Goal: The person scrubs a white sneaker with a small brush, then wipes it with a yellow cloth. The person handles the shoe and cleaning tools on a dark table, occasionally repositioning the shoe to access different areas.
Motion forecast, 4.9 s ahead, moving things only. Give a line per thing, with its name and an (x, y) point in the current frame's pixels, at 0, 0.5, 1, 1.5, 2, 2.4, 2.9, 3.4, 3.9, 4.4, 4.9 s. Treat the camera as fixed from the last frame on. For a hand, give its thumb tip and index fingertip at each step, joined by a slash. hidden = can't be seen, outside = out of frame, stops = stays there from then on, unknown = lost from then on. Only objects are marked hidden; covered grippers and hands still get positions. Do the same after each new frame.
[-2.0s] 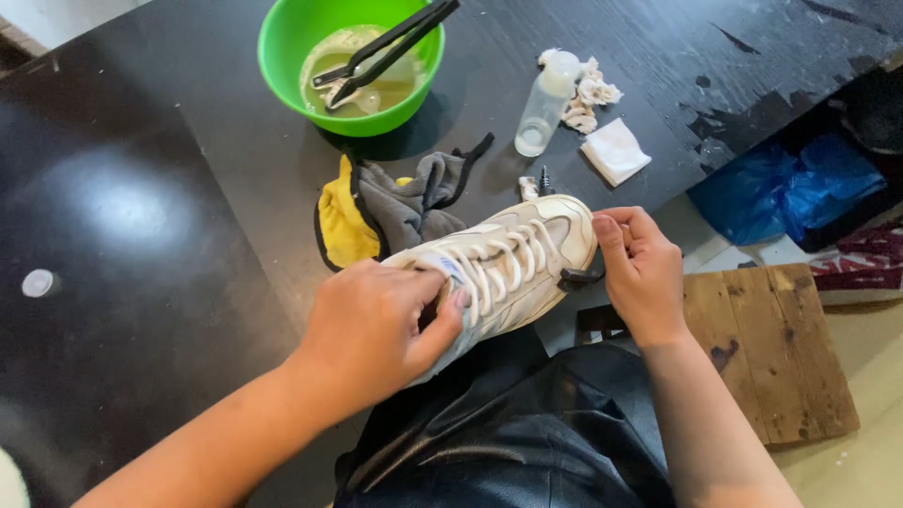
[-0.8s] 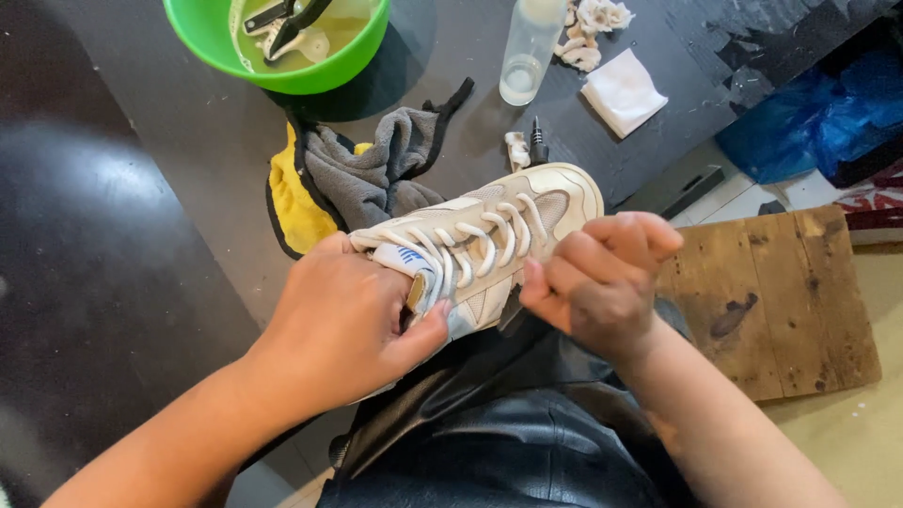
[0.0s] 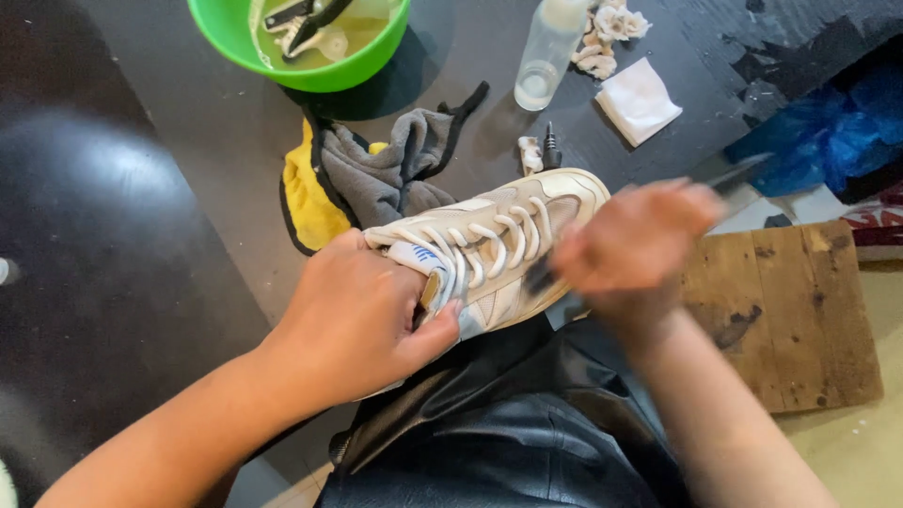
white sneaker: (483, 258) (479, 258) (476, 257) (472, 248) (469, 251) (472, 244) (470, 252) (472, 250) (471, 264) (459, 268) (241, 289)
small black brush: (635, 226) (671, 219) (630, 239) (556, 276) (585, 258) (525, 296) (585, 261) (569, 275) (698, 228) (618, 223) (492, 332)
left hand: (454, 307)/(385, 329) (456, 310)/(384, 333) (463, 296)/(389, 334) (450, 287)/(387, 322) (439, 280)/(379, 323) (437, 279)/(374, 320) (440, 281)/(376, 323) (436, 286)/(373, 320) (439, 292)/(365, 328) (406, 286)/(373, 325) outside/(45, 258)
right hand: (612, 213)/(621, 236) (632, 207)/(650, 236) (583, 229)/(601, 275) (530, 276)/(542, 271) (525, 272)/(537, 270) (489, 308)/(492, 306) (527, 267)/(536, 274) (518, 283)/(522, 286) (674, 206)/(675, 219) (564, 226)/(591, 199) (434, 330)/(431, 321)

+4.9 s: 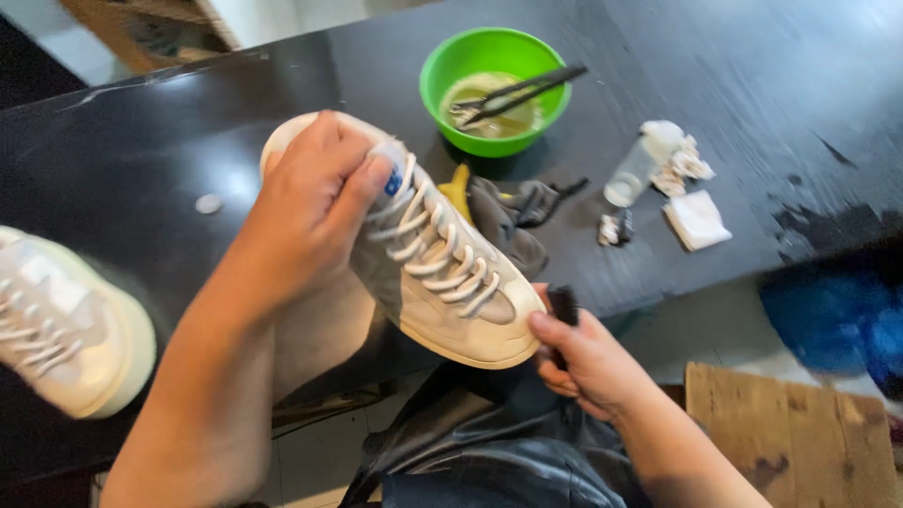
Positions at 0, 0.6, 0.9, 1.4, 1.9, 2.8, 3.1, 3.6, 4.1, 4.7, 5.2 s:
white sneaker: (416, 247) (234, 147) (212, 155) (215, 169) stops
white sneaker: (63, 325) (63, 325) (63, 325) (116, 315) (118, 310) (342, 274) (441, 271) (448, 266) (483, 278) (477, 282) (492, 282)
small black brush: (567, 336) (333, 240) (290, 216) (264, 289) (158, 366) (426, 343) (571, 312) (585, 275) (591, 255) (533, 288) (580, 259)
left hand: (382, 162)/(385, 178) (115, 17)/(122, 37) (92, 131)/(79, 110) (40, 248)/outside (11, 245)/(19, 260) (154, 168)/(167, 198) (379, 211)/(360, 226) (408, 279)/(398, 283) (461, 291)/(406, 326) (449, 284)/(394, 317) (449, 282)/(393, 313)
right hand: (527, 319)/(519, 320) (282, 195)/(279, 212) (236, 183)/(255, 204) (250, 303)/(250, 243) (140, 391)/(139, 314) (358, 381)/(405, 257) (536, 298)/(530, 249) (547, 263)/(553, 233) (577, 252)/(597, 238) (515, 285)/(517, 293) (560, 265)/(558, 272)

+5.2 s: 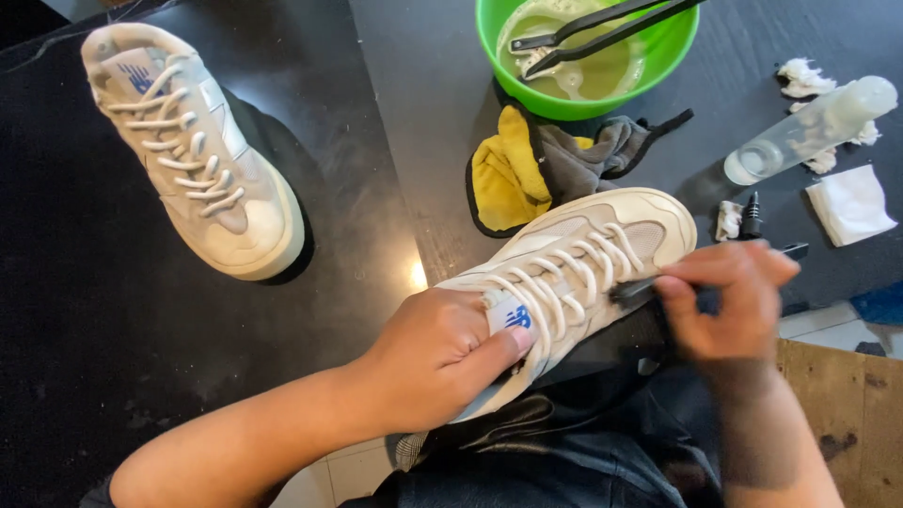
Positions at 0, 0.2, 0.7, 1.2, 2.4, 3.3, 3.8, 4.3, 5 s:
white sneaker: (557, 289) (558, 290) (559, 291) (560, 288) (557, 290) (560, 286) (616, 359) (611, 289) (536, 295)
small black brush: (691, 277) (615, 338) (709, 273) (617, 330) (736, 290) (736, 287) hidden hidden (668, 369)
left hand: (524, 332)/(449, 370) (523, 329)/(452, 372) (515, 330)/(446, 369) (511, 328)/(451, 376) (506, 331)/(441, 371) (514, 341)/(444, 380) (487, 454)/(444, 435) (533, 297)/(504, 254) (540, 265)/(519, 256)
right hand: (659, 283)/(659, 292) (578, 346)/(598, 338) (646, 283)/(665, 287) (573, 339)/(589, 329) (702, 269)/(708, 278) (692, 279)/(706, 288) (825, 442)/(771, 286) (735, 435)/(769, 327) (600, 392)/(599, 374)

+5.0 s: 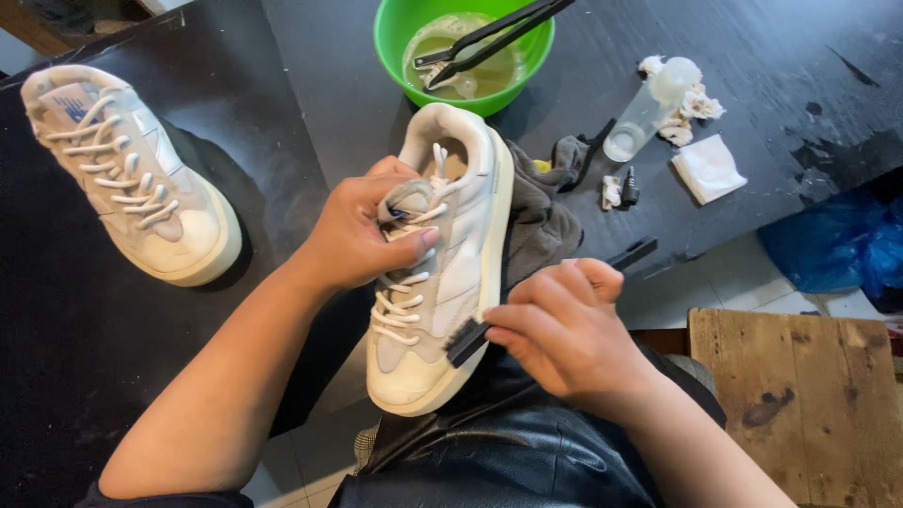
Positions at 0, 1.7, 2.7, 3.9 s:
white sneaker: (439, 261) (412, 257) (416, 257) (567, 407)
small black brush: (543, 303) (505, 264) (523, 200) (667, 454)
left hand: (438, 234)/(421, 229) (447, 207)/(417, 229) (447, 209)/(412, 230) (588, 376)/(545, 390)
right hand: (491, 331)/(492, 317) (496, 263)/(486, 253) (513, 235)/(497, 224) (612, 462)/(639, 324)

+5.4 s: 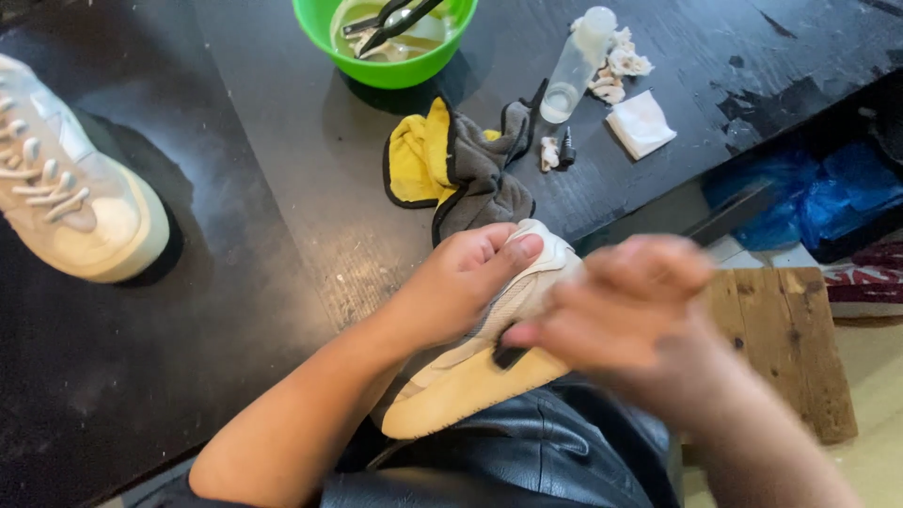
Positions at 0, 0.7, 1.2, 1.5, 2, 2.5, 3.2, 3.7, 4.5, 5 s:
white sneaker: (480, 336) (504, 333) (498, 336) (504, 338) (525, 339) (538, 344) (578, 365) (570, 354) (575, 356) (585, 359)
small black brush: (621, 279) (700, 232) (663, 250) (674, 238) (713, 231) (679, 311) (718, 270) (697, 273) (701, 273) (706, 313)
left hand: (539, 241)/(535, 274) (546, 241)/(551, 273) (538, 242)/(537, 274) (540, 253)/(544, 279) (560, 328)/(554, 279) (547, 355)/(542, 308) (562, 342)/(540, 338) (551, 322)/(541, 319) (551, 324)/(543, 321) (546, 354)/(531, 339)
right hand: (525, 321)/(570, 320) (573, 285)/(619, 287) (548, 303)/(628, 321) (571, 289)/(609, 277) (663, 238)/(706, 237) (597, 335)/(640, 319) (636, 303)/(662, 310) (628, 278)/(662, 293) (621, 313)/(671, 312) (628, 345)/(651, 353)

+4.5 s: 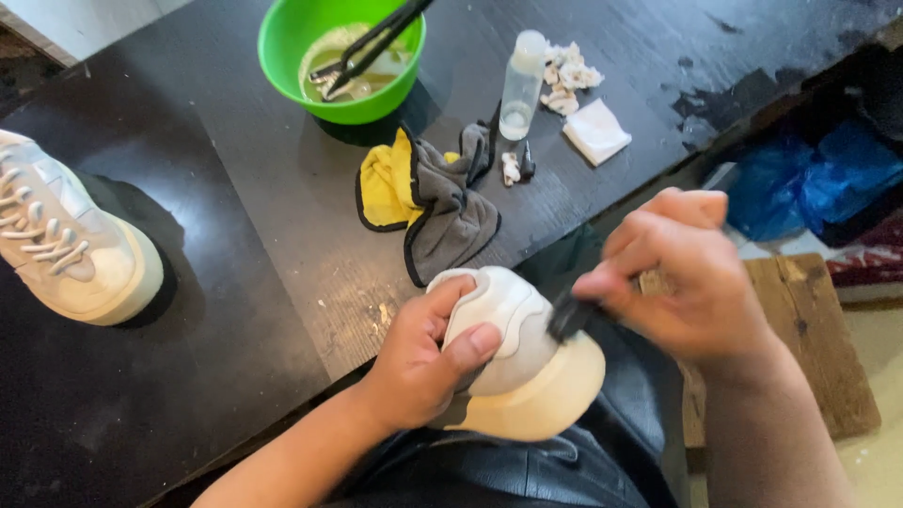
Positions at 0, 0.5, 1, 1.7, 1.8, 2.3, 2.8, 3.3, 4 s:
white sneaker: (519, 356) (526, 357) (511, 352) (497, 347) (494, 344) (472, 339) (462, 338) (487, 342) (523, 356)
small black brush: (628, 265) (621, 303) (608, 313) (596, 285) (593, 283) (561, 308) (576, 293) (606, 307) (644, 306)
left hand: (489, 327)/(493, 325) (484, 355)/(479, 343) (498, 295)/(503, 313) (453, 330)/(457, 333) (446, 332)/(448, 335) (403, 325)/(415, 330) (397, 322)/(408, 327) (445, 317)/(447, 323) (504, 321)/(509, 324)
right hand: (560, 310)/(606, 305) (553, 340)/(578, 345) (552, 317)/(580, 326) (540, 293)/(583, 311) (553, 284)/(572, 301) (514, 323)/(540, 327) (526, 301)/(541, 312) (511, 333)/(563, 343) (542, 333)/(598, 344)

